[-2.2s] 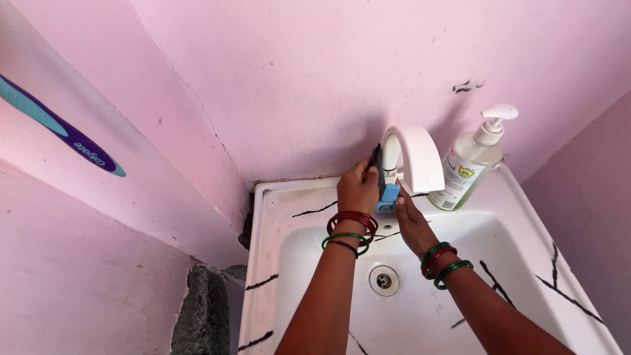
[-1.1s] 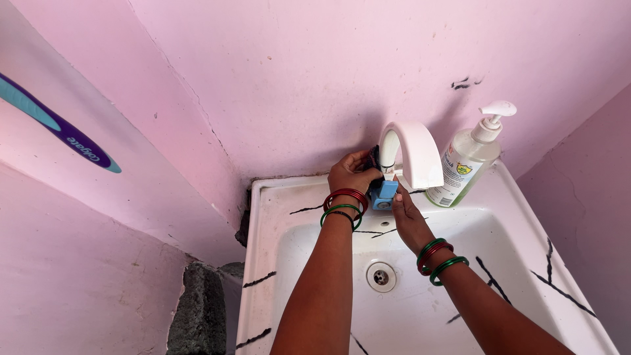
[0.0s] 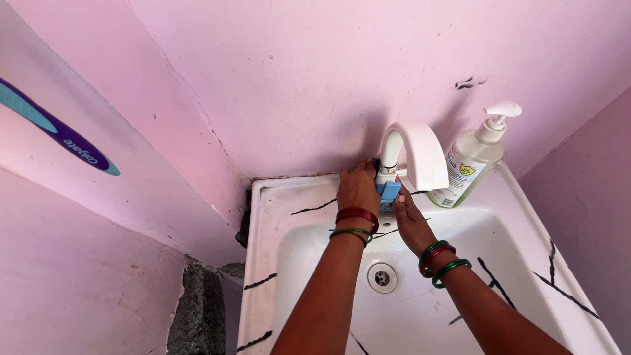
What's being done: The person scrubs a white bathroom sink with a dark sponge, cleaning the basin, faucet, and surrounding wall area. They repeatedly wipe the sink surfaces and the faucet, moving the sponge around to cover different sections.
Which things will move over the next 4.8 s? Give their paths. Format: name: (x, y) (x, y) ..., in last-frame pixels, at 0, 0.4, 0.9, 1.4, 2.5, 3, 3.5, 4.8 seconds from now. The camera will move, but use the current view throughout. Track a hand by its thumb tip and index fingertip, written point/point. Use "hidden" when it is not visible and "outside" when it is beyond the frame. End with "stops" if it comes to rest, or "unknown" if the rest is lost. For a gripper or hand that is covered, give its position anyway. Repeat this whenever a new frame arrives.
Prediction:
dark scrubbing sponge: (373, 164) (346, 182) (338, 177) (336, 170) (340, 186) (317, 185) (306, 189) (349, 192)
left hand: (368, 177)/(370, 163) (373, 190)/(373, 172) (368, 186)/(369, 175) (370, 173)/(370, 173) (361, 190)/(364, 180) (324, 208)/(335, 188) (310, 211)/(319, 188) (301, 212)/(289, 192)
right hand: (397, 196)/(394, 179) (398, 198)/(394, 181) (398, 196)/(394, 180) (399, 197)/(395, 179) (397, 198)/(395, 178) (398, 201)/(393, 187) (400, 223)/(399, 207) (326, 214)/(323, 190)

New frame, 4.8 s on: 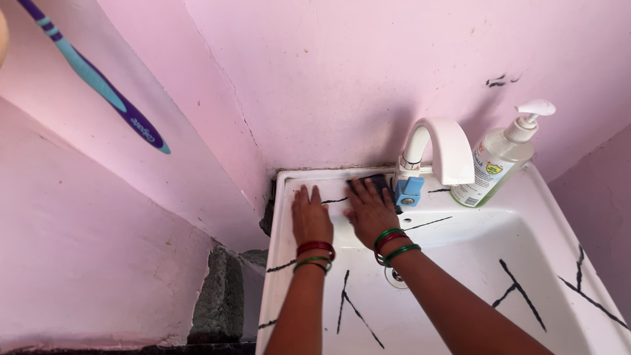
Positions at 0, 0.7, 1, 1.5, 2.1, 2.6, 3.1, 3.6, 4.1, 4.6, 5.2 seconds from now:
dark scrubbing sponge: (374, 187) (366, 178) (368, 173) (355, 181) (350, 181) (362, 184) (339, 197) (329, 207) (321, 189) (392, 239) (471, 294)
left hand: (326, 205)/(315, 185) (334, 215)/(313, 202) (336, 213)/(315, 200) (319, 210)/(316, 202) (324, 215)/(309, 204) (312, 204)/(310, 200) (316, 195)/(309, 196) (317, 194)/(308, 199) (311, 180)/(307, 184) (347, 210)/(343, 192) (348, 228)/(345, 201)
right hand: (350, 208)/(348, 184) (351, 192)/(351, 177) (353, 182)/(368, 166) (345, 193)/(351, 171) (345, 196)/(349, 175) (350, 198)/(358, 176) (337, 219)/(337, 197) (333, 232)/(323, 208) (307, 212)/(308, 190) (280, 326)/(266, 294) (485, 316)/(473, 284)

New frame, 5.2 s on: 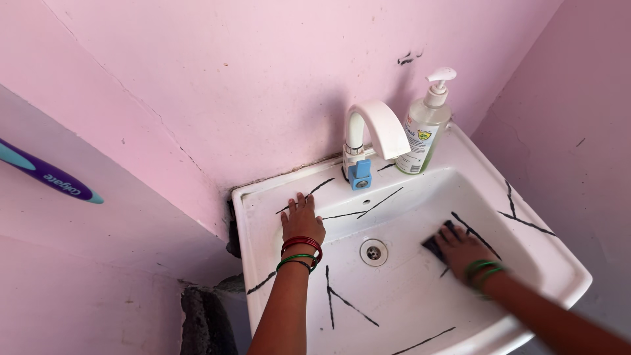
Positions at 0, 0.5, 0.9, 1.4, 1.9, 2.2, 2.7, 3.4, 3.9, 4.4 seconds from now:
dark scrubbing sponge: (441, 243) (395, 260) (354, 313) (415, 275) (424, 258) (369, 286) (405, 261) (398, 280) (447, 274) (462, 308)
left hand: (318, 218)/(309, 194) (308, 226)/(310, 195) (309, 223)/(309, 194) (308, 225)/(311, 194) (306, 228)/(309, 194) (307, 227)/(309, 194) (306, 227)/(310, 194) (315, 226)/(319, 203) (356, 280)/(355, 265) (379, 291)/(374, 279)
right hand: (457, 257)/(440, 234) (404, 277)/(387, 246) (359, 348)/(354, 317) (419, 309)/(412, 275) (427, 289)/(420, 251) (378, 317)/(370, 280) (411, 297)/(397, 256) (402, 308)/(397, 279) (468, 299)/(451, 269) (463, 319)/(473, 306)

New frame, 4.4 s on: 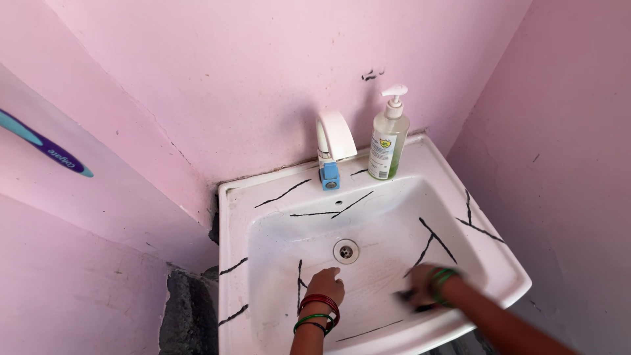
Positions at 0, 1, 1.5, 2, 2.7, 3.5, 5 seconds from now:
dark scrubbing sponge: (412, 298) (449, 230) (465, 233) (448, 207) (431, 178) (394, 159) (410, 153)
hand soap pump bottle: (387, 141) (387, 141) (387, 141) (387, 141) (387, 141) (372, 112) (372, 128)
left hand: (339, 279)/(337, 269) (389, 261)/(384, 251) (430, 255)/(419, 241) (427, 244)/(413, 228) (409, 156)/(355, 132) (394, 125)/(358, 104) (391, 142)/(357, 125)
right hand: (412, 307)/(422, 297) (460, 247)/(449, 229) (472, 252)/(463, 226) (457, 223)/(453, 206) (434, 191)/(434, 173) (402, 179)/(386, 163) (414, 161)/(409, 145)

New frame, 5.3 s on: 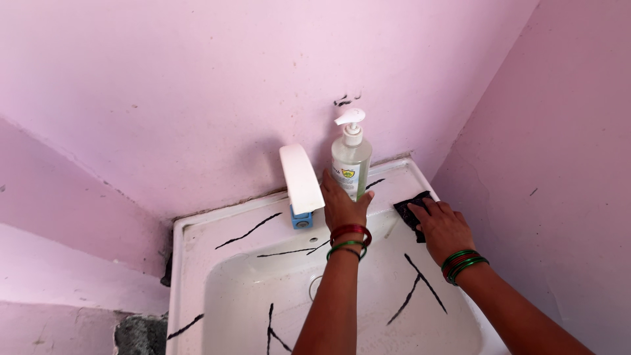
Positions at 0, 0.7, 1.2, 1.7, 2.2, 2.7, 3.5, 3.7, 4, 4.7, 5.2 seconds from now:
dark scrubbing sponge: (413, 211) (412, 204) (408, 178) (423, 205) (433, 217) (408, 176) (410, 177) (431, 212) (427, 215) (436, 237) (412, 197)
left hand: (373, 195)/(324, 171) (340, 239)/(327, 211) (340, 234)/(325, 207) (343, 239)/(322, 209) (345, 243)/(324, 208) stops
right hand: (422, 226)/(414, 205) (419, 219)/(414, 198) (423, 186)/(405, 170) (438, 218)/(420, 197) (456, 235)/(429, 209) (429, 190)/(405, 170) (427, 193)/(406, 174) (453, 231)/(425, 206) (452, 237)/(424, 209) (466, 261)/(435, 229) (430, 212)/(410, 188)

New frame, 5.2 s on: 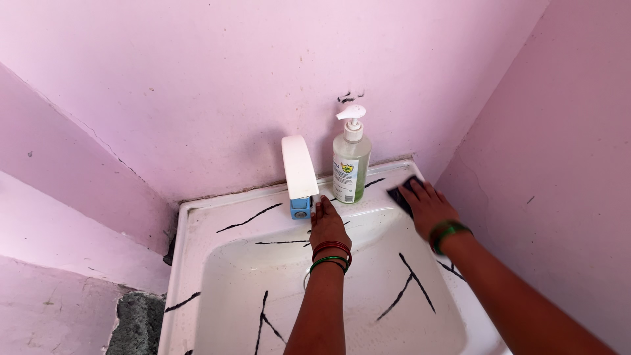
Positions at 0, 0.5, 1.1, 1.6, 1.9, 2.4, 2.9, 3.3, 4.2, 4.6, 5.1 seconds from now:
dark scrubbing sponge: (405, 194) (402, 193) (418, 229) (398, 190) (411, 215) (372, 187) (386, 202) (421, 233) (442, 283) (430, 254) outside
left hand: (336, 234)/(321, 196) (335, 234)/(320, 197) (336, 234)/(321, 197) (336, 234)/(322, 197) (336, 234)/(322, 197) (337, 232)/(323, 196) (338, 236)/(322, 197) (338, 234)/(324, 201) outside/(424, 328) outside/(422, 344) (388, 319)/(373, 333)
right hand: (421, 210)/(403, 186) (417, 207)/(401, 184) (437, 252)/(417, 221) (402, 204)/(397, 182) (416, 232)/(411, 208) (369, 205)/(370, 184) (387, 221)/(384, 196) (427, 254)/(417, 228) (453, 306)/(434, 275) (438, 275)/(424, 250) outside

